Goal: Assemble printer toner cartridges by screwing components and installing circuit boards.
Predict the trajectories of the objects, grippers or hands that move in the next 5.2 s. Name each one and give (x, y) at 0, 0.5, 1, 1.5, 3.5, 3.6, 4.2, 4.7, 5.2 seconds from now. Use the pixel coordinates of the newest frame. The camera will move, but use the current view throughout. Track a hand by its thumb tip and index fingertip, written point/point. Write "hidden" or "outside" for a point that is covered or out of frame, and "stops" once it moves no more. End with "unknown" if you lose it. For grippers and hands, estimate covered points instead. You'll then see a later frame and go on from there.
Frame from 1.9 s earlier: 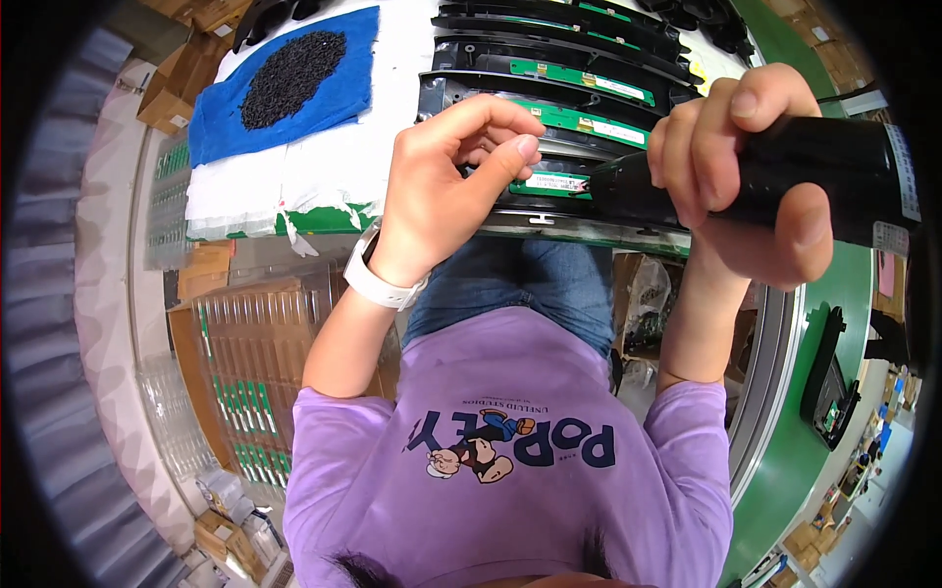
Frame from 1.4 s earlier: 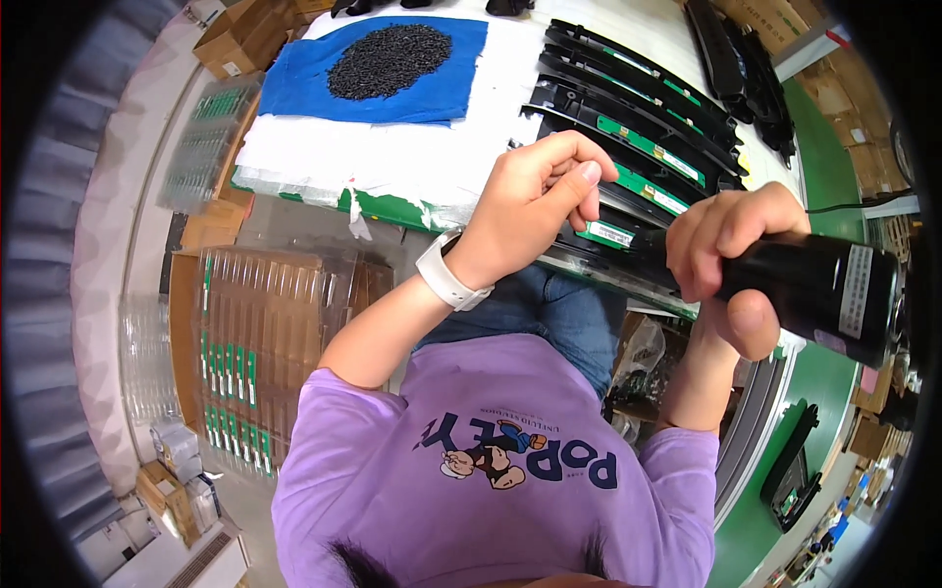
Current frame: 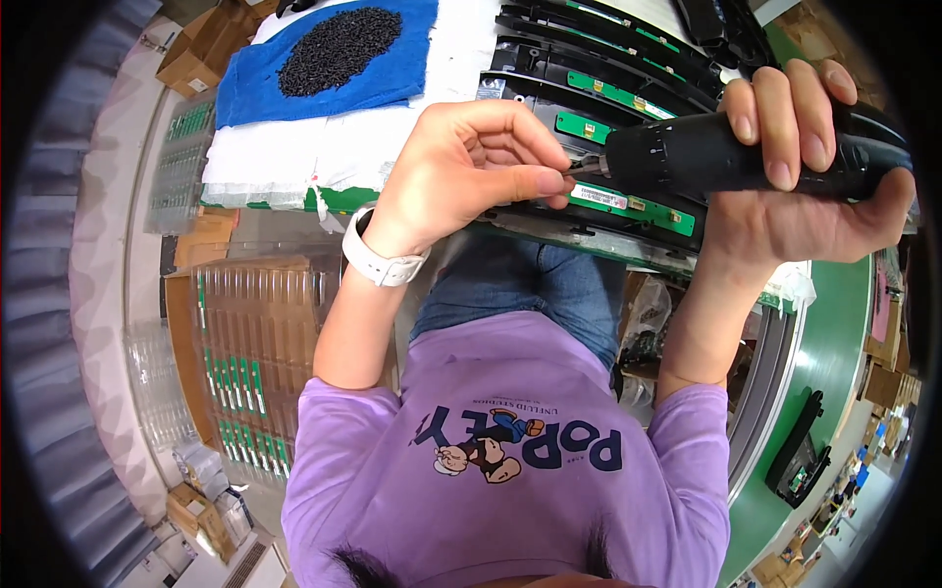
black electric screwdriver: (736, 154) (740, 159) (731, 135) (759, 155) (861, 238) (820, 192) (797, 206) stops
bunch of black housings with green circuit boards: (611, 97) (611, 97) (611, 97) (611, 97) (611, 97) (611, 97) (622, 93) (659, 135) (843, 342)
left hand: (550, 188)/(558, 163) (349, 56)/(312, 57) (347, 29)/(326, 40) (515, 126)/(522, 108) (598, 239)/(595, 203) (610, 301)/(620, 255) (648, 234)/(660, 220) (648, 220)/(626, 196) (802, 377)/(818, 322)
right hand: (903, 234)/(845, 98) (822, 309)/(688, 81) (736, 192)/(656, 87) unknown

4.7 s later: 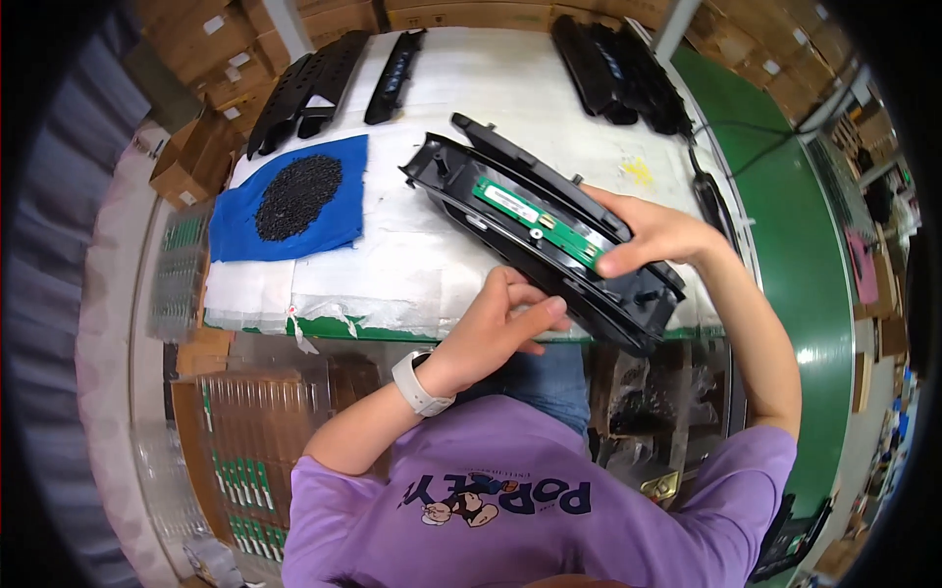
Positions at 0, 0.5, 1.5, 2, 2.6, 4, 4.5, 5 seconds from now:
bunch of black housings with green circuit boards: (545, 232) (800, 345) (790, 409) stops
black plastic housing with button holes: (333, 81) (333, 81) (337, 66) (360, 53) (505, 242) (510, 267) stops
black plastic housing with button holes: hidden hidden hidden hidden (343, 81) (510, 170) (506, 183) (503, 172)
blue-gray rubber button strip: hidden hidden hidden hidden hidden (513, 173) (519, 193) hidden
blue-gray rubber button strip: hidden hidden hidden hidden (344, 77) (505, 176) (512, 185) (509, 171)
left hand: (557, 306)/(545, 286) (767, 389)/(774, 331) (343, 97)/(320, 80) (355, 65)/(337, 71) (433, 116)/(439, 137) (481, 215)/(501, 150) (488, 204)/(488, 188) (477, 200)/(484, 183)
right hand: (599, 277)/(557, 205) (786, 380)/(794, 326) (770, 259)/(777, 245) (591, 177)/(586, 158) (554, 259)/(524, 207) (577, 199)/(569, 172) (563, 198)/(561, 187) (556, 204)/(548, 184)

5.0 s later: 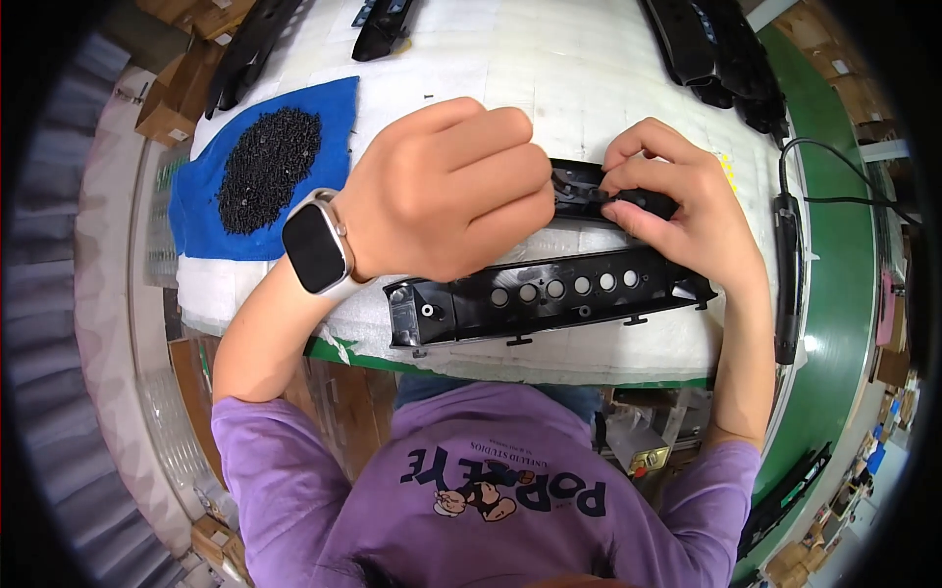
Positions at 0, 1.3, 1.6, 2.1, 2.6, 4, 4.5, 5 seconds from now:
black plastic housing with button holes: (567, 191) (548, 195) (560, 195) (540, 223) stops
black plastic housing with button holes: (384, 25) (384, 25) (384, 25) (384, 25) hidden hidden hidden outside
blue-gray rubber button strip: hidden (466, 84) (466, 84) (474, 84) (472, 87) (549, 300) (545, 309) (551, 312)
blue-gray rubber button strip: (577, 191) (563, 180) (570, 199) (556, 229) (562, 241) (555, 234) stops
left hand: (512, 202)/(528, 185) (531, 169)/(525, 157) (515, 198)/(524, 175) (447, 100)/(438, 80) (458, 109)/(470, 68) (524, 307)/(541, 283) (484, 348)/(503, 314) (392, 35)/(344, 21)
right hand: (621, 212)/(616, 182) (629, 178)/(638, 175) (629, 199)/(635, 169) (617, 229)/(598, 193) (625, 223)/(596, 202) (610, 325)/(632, 313) (613, 351)/(618, 315) (591, 345)/(584, 283)

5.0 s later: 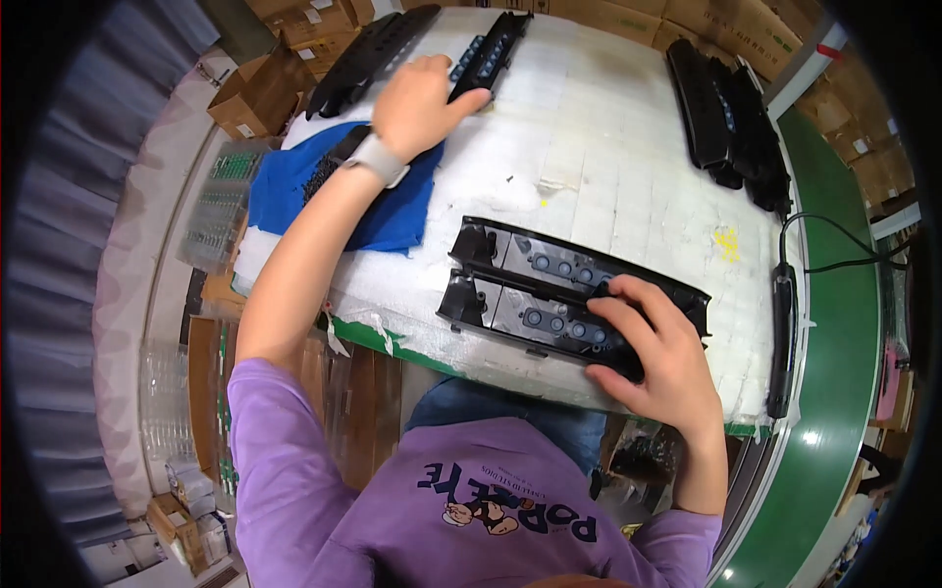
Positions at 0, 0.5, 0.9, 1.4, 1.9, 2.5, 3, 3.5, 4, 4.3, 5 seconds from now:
black plastic housing with button holes: (490, 59) (542, 63) (603, 226) (592, 229) stops
black plastic housing with button holes: (386, 56) (386, 56) (386, 56) (402, 42) (384, 33) (414, 50) (446, 14) (588, 152) (587, 177) (578, 182) (586, 180)
blue-gray rubber button strip: (465, 57) (465, 57) (465, 57) (465, 57) (465, 57) (465, 57) (465, 57) (465, 57) (465, 57) (477, 52) (640, 124)
left hand: (483, 95)/(445, 72) (495, 102)/(487, 74) (510, 221)/(523, 205) (415, 54)/(402, 39) (379, 48)/(359, 51) (394, 53)/(402, 41) (404, 41)/(396, 29) (521, 121)/(514, 128) (518, 100)/(518, 96) (456, 66)/(450, 61) (620, 93)/(609, 100)
right hand: (605, 369)/(605, 308) (604, 371)/(612, 325) (606, 373)/(620, 338) (625, 349)/(644, 316) (629, 325)/(639, 304) (627, 323)/(637, 303) (629, 324)/(636, 305) (673, 286)/(684, 249) (649, 218)/(651, 193) (660, 218)/(652, 211) (636, 107)/(622, 87)

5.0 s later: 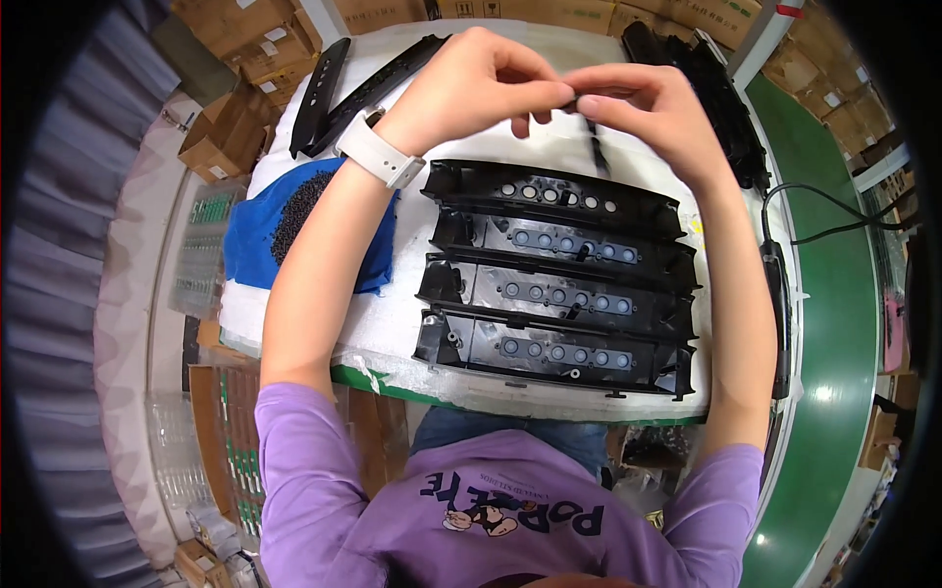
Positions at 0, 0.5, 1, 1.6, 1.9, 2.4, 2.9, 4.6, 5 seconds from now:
black plastic housing with button holes: (374, 88) (374, 88) (374, 88) (374, 88) (387, 76) (447, 56) (524, 98) (542, 154) (550, 155)
black plastic housing with button holes: (319, 96) (319, 96) (319, 96) (319, 96) (319, 96) (330, 88) (366, 87) (378, 95) (378, 95)
blue-gray rubber button strip: (590, 129) (546, 179) (555, 191) (566, 196) stops
blue-gray rubber button strip: hidden hidden hidden hidden hidden (454, 59) (525, 106) (554, 156) (560, 156)
left hand: (568, 96)/(559, 104) (518, 175)/(513, 161) (523, 178)/(518, 167) (482, 84)/(461, 49) (388, 105)/(355, 86) (421, 95)/(396, 47) (484, 142)/(484, 65) (504, 139)/(497, 123) (508, 140)/(507, 121)
right hand: (587, 109)/(571, 88) (598, 186)/(583, 179) (613, 198)/(599, 189) (583, 173)/(574, 134) (590, 180)/(564, 167) (598, 182)/(565, 164) (601, 141)/(592, 127) (616, 159)/(614, 153) (608, 150)/(610, 149)

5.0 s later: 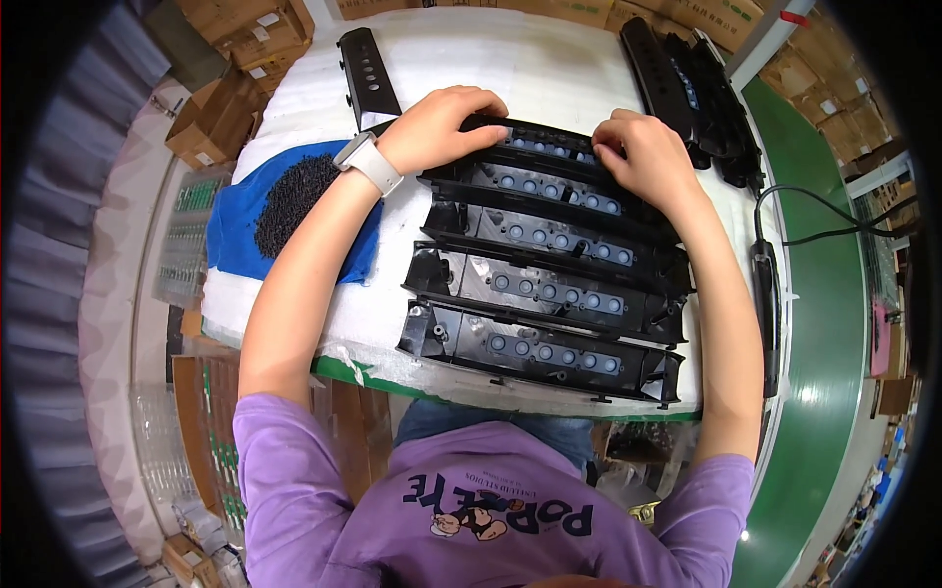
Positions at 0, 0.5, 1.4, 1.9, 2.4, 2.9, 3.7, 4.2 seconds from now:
blue-gray rubber button strip: (553, 150) (557, 148) (552, 149) (554, 149) (556, 148) (614, 105) (601, 86) (567, 107)
left hand: (501, 132)/(501, 113) (504, 131)/(503, 113) (504, 131)/(505, 114) (503, 132)/(504, 114) (505, 128)/(507, 112) (449, 92)/(443, 75) (277, 474)/(246, 475) (271, 471)/(255, 468)
right hand: (603, 147)/(605, 146) (607, 139)/(608, 137) (608, 152)/(616, 145) (607, 153)/(610, 139) (616, 145)/(608, 126) (645, 105)/(649, 101) (622, 96)/(619, 86) (590, 107)/(584, 93)

